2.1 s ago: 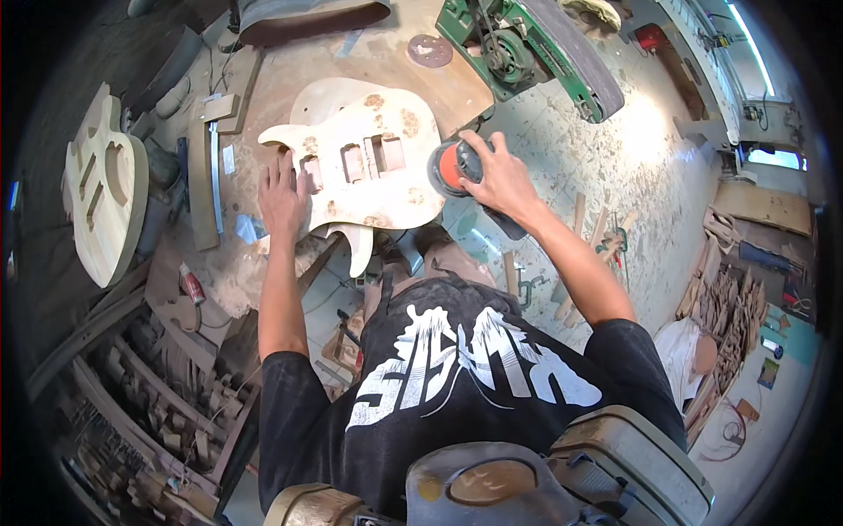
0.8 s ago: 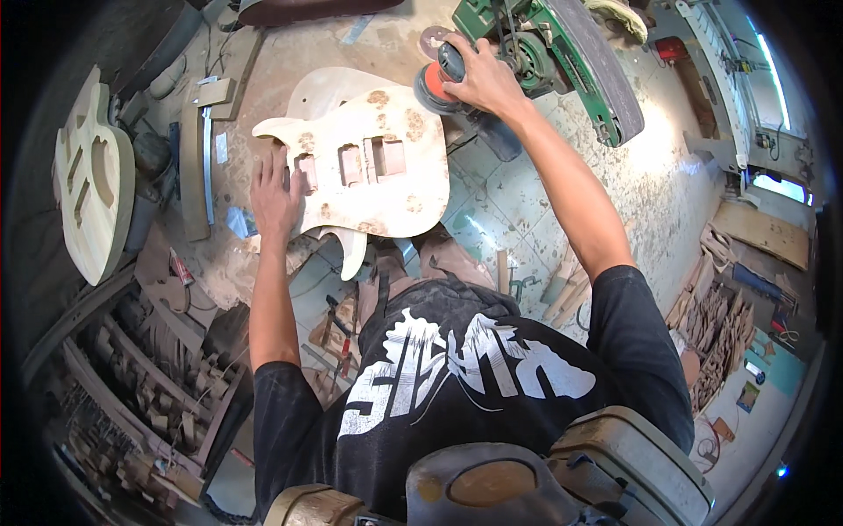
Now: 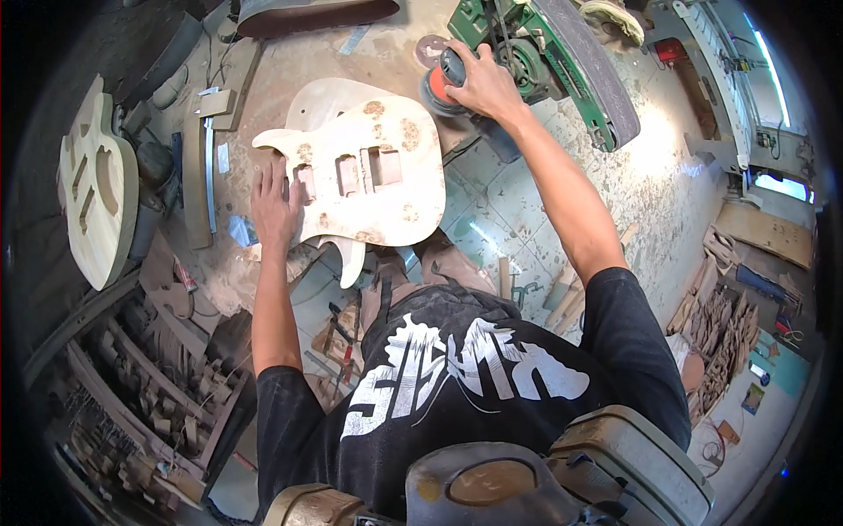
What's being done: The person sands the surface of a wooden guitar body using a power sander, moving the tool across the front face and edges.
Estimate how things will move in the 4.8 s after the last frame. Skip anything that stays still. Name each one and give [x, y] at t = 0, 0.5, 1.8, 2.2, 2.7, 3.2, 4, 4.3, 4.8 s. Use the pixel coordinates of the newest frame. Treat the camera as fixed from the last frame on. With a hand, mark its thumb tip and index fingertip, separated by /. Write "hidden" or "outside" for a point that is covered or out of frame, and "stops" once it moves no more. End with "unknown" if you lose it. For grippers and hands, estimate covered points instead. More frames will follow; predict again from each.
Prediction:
orange and black orbital sander: [449, 82] [444, 87] [434, 91] [441, 74] [446, 91] [439, 92] [430, 81] [431, 78] [484, 107]
right hand: [449, 88]/[451, 43] [447, 97]/[452, 51] [439, 94]/[442, 47] [441, 84]/[444, 39] [449, 96]/[451, 51] [442, 95]/[444, 49] [432, 87]/[433, 43] [433, 88]/[435, 44] [481, 117]/[498, 73]

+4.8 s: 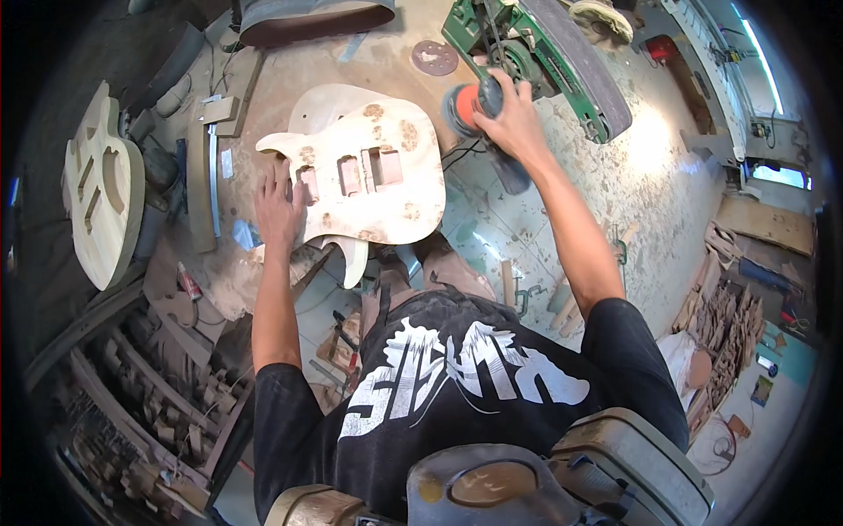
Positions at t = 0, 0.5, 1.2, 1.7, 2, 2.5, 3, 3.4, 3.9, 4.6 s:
orange and black orbital sander: [479, 105] [468, 224] [422, 225] [403, 219] [356, 221] [408, 210] [472, 240] [444, 239] [422, 219] [411, 214]
pale guitar body with brown burl spots: [364, 172] [366, 166] [366, 166] [368, 168] [362, 163] [363, 167] [376, 168] [372, 150] [369, 153] [376, 149]
left hand: [299, 184]/[285, 160] [301, 179]/[286, 156] [302, 176]/[288, 154] [305, 175]/[290, 153] [288, 176]/[273, 158] [293, 237]/[274, 236] [362, 272]/[330, 287] [376, 254]/[342, 264] [323, 182]/[289, 165] [337, 175]/[296, 150]
right hand: [477, 115]/[491, 72] [471, 241]/[471, 198] [438, 247]/[418, 205] [430, 243]/[388, 211] [385, 231]/[338, 212] [429, 224]/[395, 187] [476, 256]/[477, 209] [449, 256]/[450, 209] [431, 237]/[424, 192] [421, 236]/[411, 188]

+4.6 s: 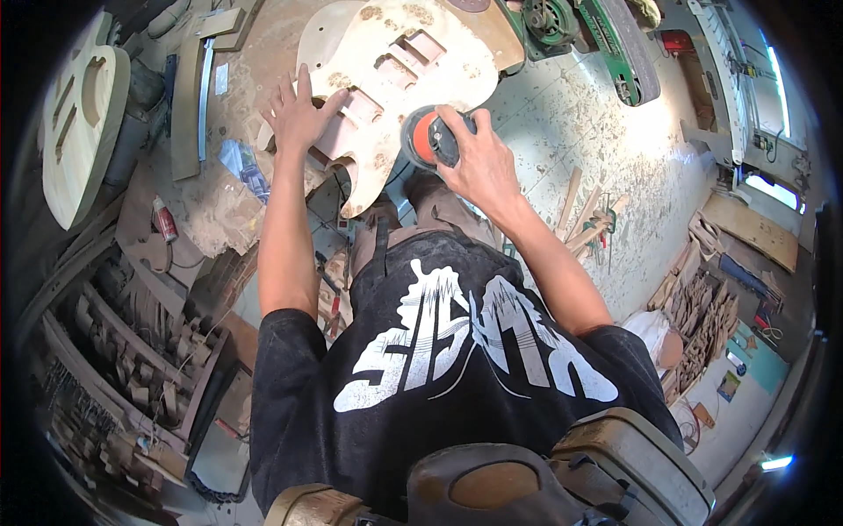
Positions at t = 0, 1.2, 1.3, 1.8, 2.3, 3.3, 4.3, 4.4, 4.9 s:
orange and black orbital sander: [436, 139] [423, 149] [422, 154] [431, 157] [459, 133] [447, 134] [427, 121] [434, 114] [428, 114]
right hand: [443, 164]/[441, 111] [438, 173]/[426, 123] [436, 176]/[424, 126] [440, 180]/[437, 127] [466, 157]/[461, 106] [458, 159]/[444, 110] [442, 149]/[411, 105] [447, 141]/[419, 95] [440, 139]/[414, 95]

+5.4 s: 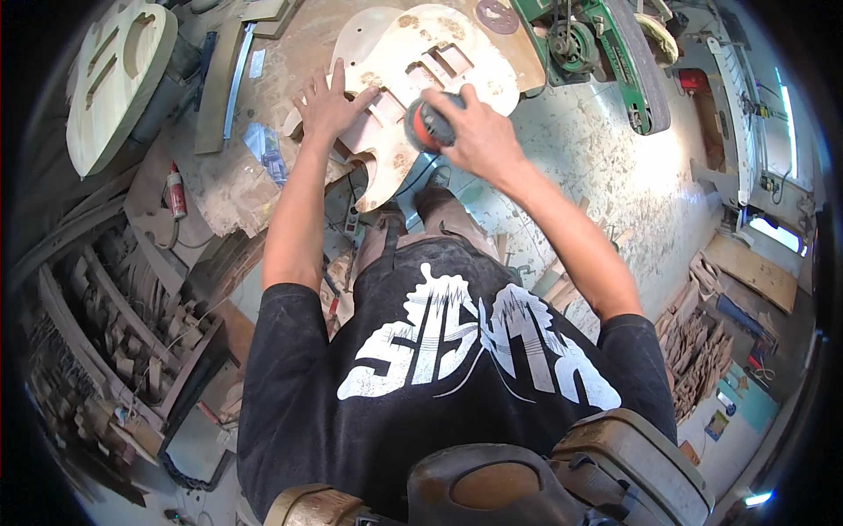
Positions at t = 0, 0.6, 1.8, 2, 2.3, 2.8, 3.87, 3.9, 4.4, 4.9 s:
orange and black orbital sander: [433, 124] [403, 145] [390, 204] [398, 203] [389, 204] [484, 159] [554, 262] [554, 262] [557, 226] [543, 189]
pale guitar body with brown burl spots: [421, 79] [423, 83] [425, 80] [426, 79] [426, 79] [425, 79] [391, 86] stops
right hand: [447, 138]/[423, 95] [425, 164]/[394, 119] [408, 228]/[363, 215] [419, 225]/[374, 213] [410, 224]/[363, 215] [489, 182]/[490, 133] [550, 265]/[577, 243] [550, 266]/[577, 242] [553, 231]/[577, 201] [545, 201]/[552, 156]

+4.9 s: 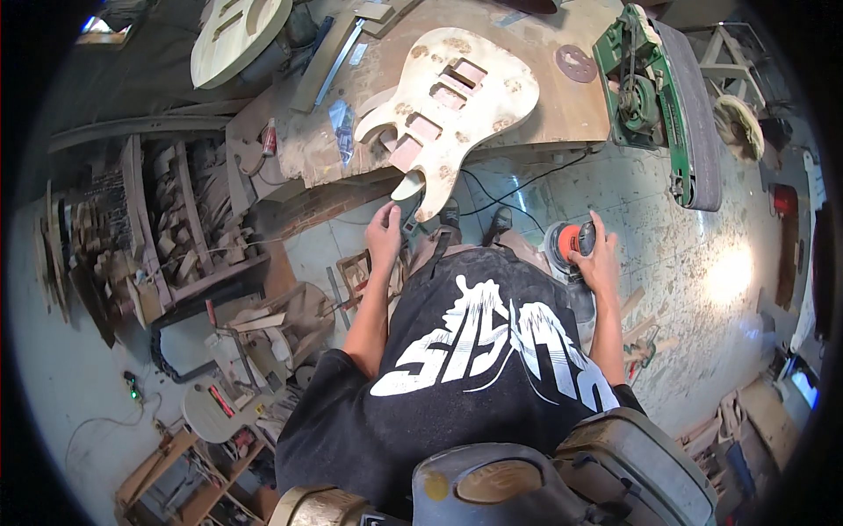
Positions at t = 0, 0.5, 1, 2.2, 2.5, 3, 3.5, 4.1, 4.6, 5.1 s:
orange and black orbital sander: [574, 243] [585, 242] [571, 272] [569, 218] [587, 120] [554, 36] [549, 32] [542, 43] stops
left hand: [394, 207]/[390, 204] [418, 216]/[412, 208] [428, 207]/[424, 198] [446, 189]/[439, 195] [441, 187]/[434, 198] [429, 192]/[425, 208] [436, 196]/[436, 215] [445, 182]/[446, 195] [446, 191]/[452, 200] [355, 267]/[362, 274]
right hand: [572, 256]/[593, 213] [581, 256]/[601, 208] [574, 279]/[606, 238] [567, 223]/[608, 189] [578, 135]/[614, 99] [545, 44]/[565, 12] [552, 66]/[570, 50] [453, 198]/[477, 178] [459, 196]/[468, 197] [445, 160]/[460, 167]

